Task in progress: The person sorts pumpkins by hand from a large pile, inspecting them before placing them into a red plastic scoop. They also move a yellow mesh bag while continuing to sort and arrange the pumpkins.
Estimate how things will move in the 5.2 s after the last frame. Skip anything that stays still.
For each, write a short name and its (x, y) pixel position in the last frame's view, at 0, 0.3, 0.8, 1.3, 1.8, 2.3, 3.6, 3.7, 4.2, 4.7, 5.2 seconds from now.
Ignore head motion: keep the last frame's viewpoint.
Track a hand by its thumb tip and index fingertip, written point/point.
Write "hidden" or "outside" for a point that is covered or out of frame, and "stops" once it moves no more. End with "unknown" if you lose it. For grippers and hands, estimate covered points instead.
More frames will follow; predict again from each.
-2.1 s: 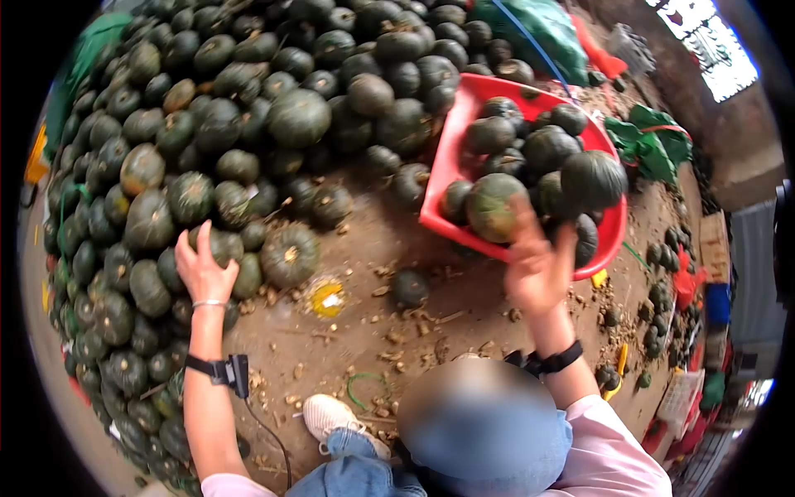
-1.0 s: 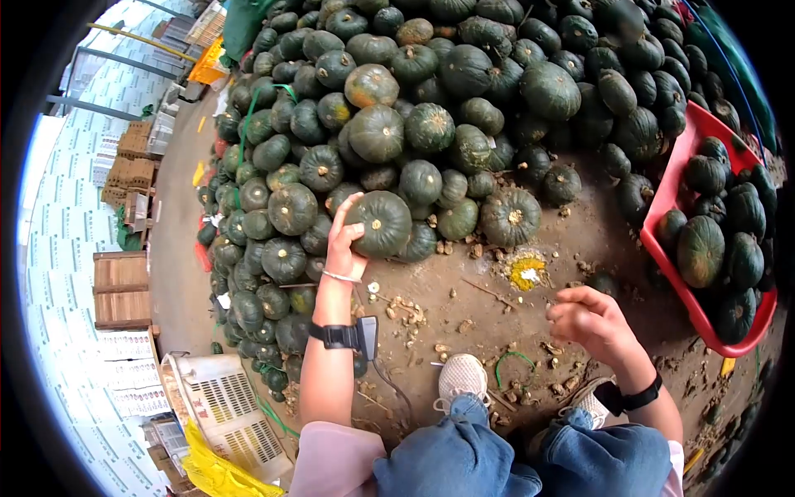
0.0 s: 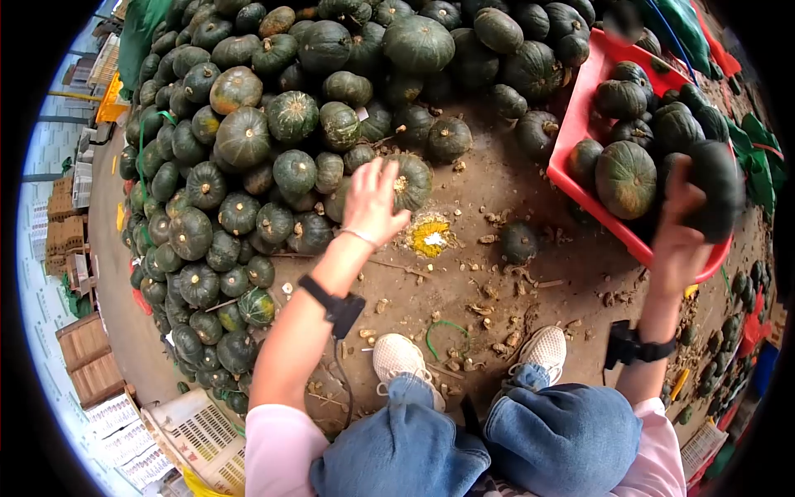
rough dark green pumpkin: (711, 189) (715, 142) stops
ribbed gray-green pumpkin: (405, 181) (416, 183) (481, 250) (475, 262) (477, 268) (686, 339) hidden hidden hidden hidden hidden
olive green pumpkin: (338, 203) (338, 203) (338, 203) (338, 203) (338, 203) (338, 203) (385, 247) (392, 256) (439, 283) (417, 311) (338, 390)
left hand: (403, 208)/(394, 162) (433, 196)/(417, 149) (463, 226)/(460, 203) (475, 259)/(467, 226) (471, 256)/(463, 236) (340, 219)/(333, 195) (352, 224)/(398, 220) (363, 229)/(406, 232) (440, 293)/(439, 253) (426, 314)/(420, 283) (342, 387)/(334, 372)
right hand: (723, 213)/(694, 157) (625, 243)/(595, 223) (507, 249)/(492, 216) (492, 261)/(487, 234) (488, 266)/(489, 236) (682, 346)/(678, 342) (466, 272)/(471, 281) (456, 273)/(459, 271) (451, 293)/(447, 248) (445, 296)/(442, 285) (412, 237)/(399, 197)

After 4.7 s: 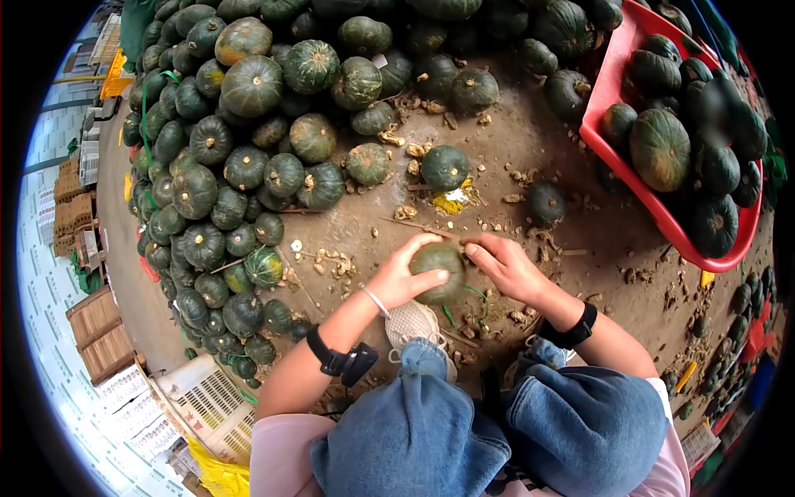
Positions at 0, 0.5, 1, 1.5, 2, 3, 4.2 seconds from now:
olive green pumpkin: (436, 272) (346, 355) (361, 259) (387, 262) (409, 253) (407, 253) (464, 265)
small dark green pumpkin: (445, 168) (428, 170) (472, 215) (570, 225) (557, 236) (736, 275) hidden
small dark green pumpkin: (544, 203) (544, 203) (544, 203) (544, 203) (540, 208) (765, 242) hidden
left hand: (446, 275)/(440, 241) (351, 353)/(343, 335) (332, 238)/(379, 228) (363, 239)/(400, 233) (383, 226)/(424, 222) (378, 223)/(410, 212) (453, 267)/(457, 225)
right hand: (468, 256)/(464, 244) (433, 191)/(420, 147) (481, 178)/(453, 188) (556, 238)/(559, 178) (540, 237)/(551, 188) (731, 253)/(766, 231) (479, 276)/(462, 222)

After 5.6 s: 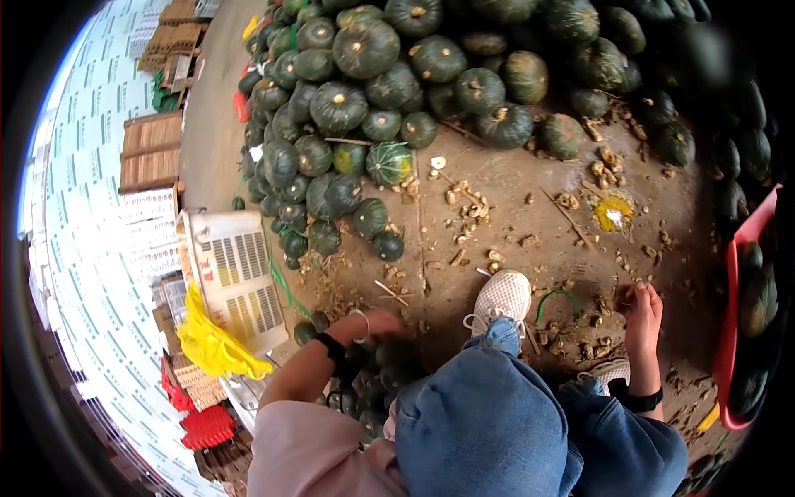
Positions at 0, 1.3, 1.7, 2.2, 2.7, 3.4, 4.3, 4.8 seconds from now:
olive green pumpkin: hidden (582, 297) (579, 294) (467, 277) hidden hidden hidden hidden
small round dark pumpkin: (388, 245) (407, 245) (388, 226) (428, 218) (577, 282) (579, 282) (612, 275) (660, 307)
small mottled green pumpkin: (370, 217) (370, 217) (370, 217) (370, 217) (369, 228) (459, 222) (516, 119) (635, 327)
left hand: (397, 328)/(396, 330) (422, 258)/(400, 232) (379, 206)/(390, 216) (425, 189)/(441, 196) (380, 238)/(364, 215) (444, 190)/(480, 193) (528, 144)/(513, 100) (442, 60)/(426, 32)
right hand: (641, 283)/(631, 296) (601, 261)/(577, 270) (600, 268)/(579, 267) (543, 291)/(512, 288) (586, 275)/(574, 259) (582, 287)/(574, 259) (639, 263)/(597, 252) (690, 301)/(645, 280)

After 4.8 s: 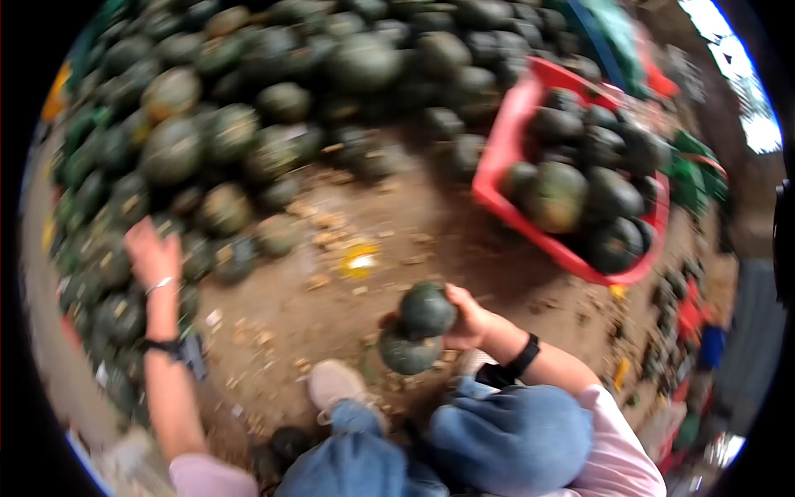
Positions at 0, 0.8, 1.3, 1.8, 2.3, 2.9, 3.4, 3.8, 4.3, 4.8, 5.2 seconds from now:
small round dark pumpkin: (426, 311) (655, 199) hidden hidden hidden hidden hidden hidden hidden hidden hidden
striped bright green pumpkin: hidden (159, 236) (274, 295) (328, 332) hidden hidden hidden hidden hidden hidden hidden
dark pumpkin with yellow spot: (171, 152) (171, 152) (171, 152) (171, 152) (360, 270) (353, 306) (357, 323) (292, 345) (262, 433) hidden hidden
left hand: (166, 233)/(145, 216) (175, 224)/(149, 214) (246, 283)/(291, 301) (332, 332)/(329, 299) (303, 425)/(301, 419) (351, 331)/(328, 287) (355, 347)/(336, 295) (251, 314)/(300, 304) (262, 422)/(272, 409) (261, 409)/(263, 405) (253, 269)/(221, 238)
right hand: (448, 284)/(399, 301) (649, 217)/(662, 196) (379, 319)/(364, 273) (348, 335)/(334, 299) (369, 292)/(348, 243) (382, 294)/(348, 272) (360, 279)/(359, 278) (423, 225)/(431, 193) (425, 249)/(431, 222) (397, 253)/(397, 206) (378, 273)/(397, 209)

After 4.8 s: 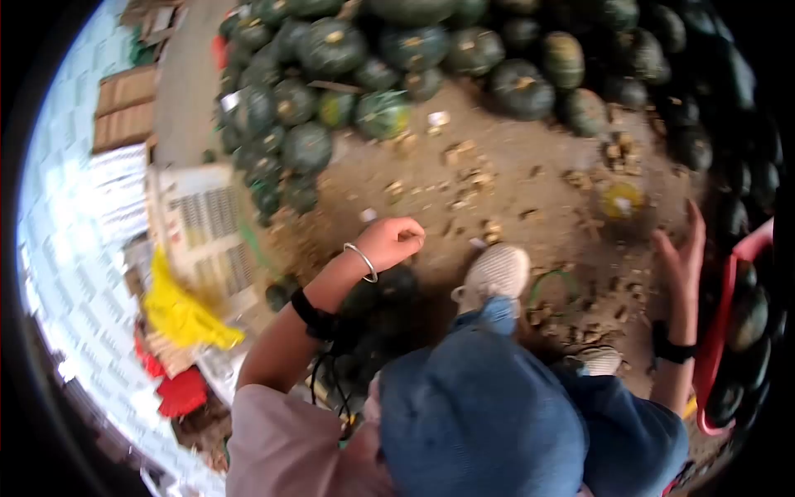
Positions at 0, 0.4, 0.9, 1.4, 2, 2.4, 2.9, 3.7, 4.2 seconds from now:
flat blue-green pumpkin: (522, 89) (528, 91) (571, 166) hidden (769, 267) stops
yellow mesh bag: (676, 420) (676, 420) (676, 420) (676, 420) (676, 420) (676, 420) (684, 379) (682, 254) (702, 215)
left hand: (420, 242)/(421, 239) (538, 115)/(533, 62) (567, 124)/(601, 136) unknown
right hand: (660, 232)/(690, 200) (652, 237)/(693, 205) (664, 254)/(689, 227) (647, 287)/(678, 249) (686, 350)/(685, 330) (675, 407)/(678, 414) (684, 401)/(684, 400) (705, 264)/(711, 247) (687, 293)/(703, 276)

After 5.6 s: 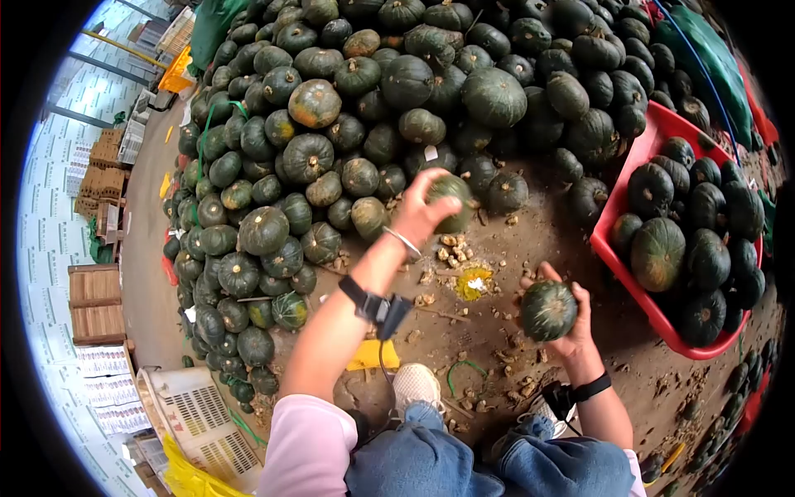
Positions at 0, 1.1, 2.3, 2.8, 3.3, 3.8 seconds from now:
speckled green pumpkin: (548, 311) (528, 373) (626, 400) hidden (774, 245) (772, 242)
mottled olive pumpkin: (448, 204) (490, 310) (623, 349) hidden (760, 206) (756, 205)
small yellowish green pumpkin: (369, 217) (444, 281) (557, 246) (602, 198) (562, 216) (670, 129)
left hand: (459, 202)/(450, 177) (455, 289)/(448, 259) (552, 270)/(572, 223) (615, 172)/(609, 139) (580, 222)/(556, 190) (677, 148)/(660, 115)
right hand: (576, 284)/(543, 266) (525, 319)/(481, 327) (658, 361)/(621, 342) unknown

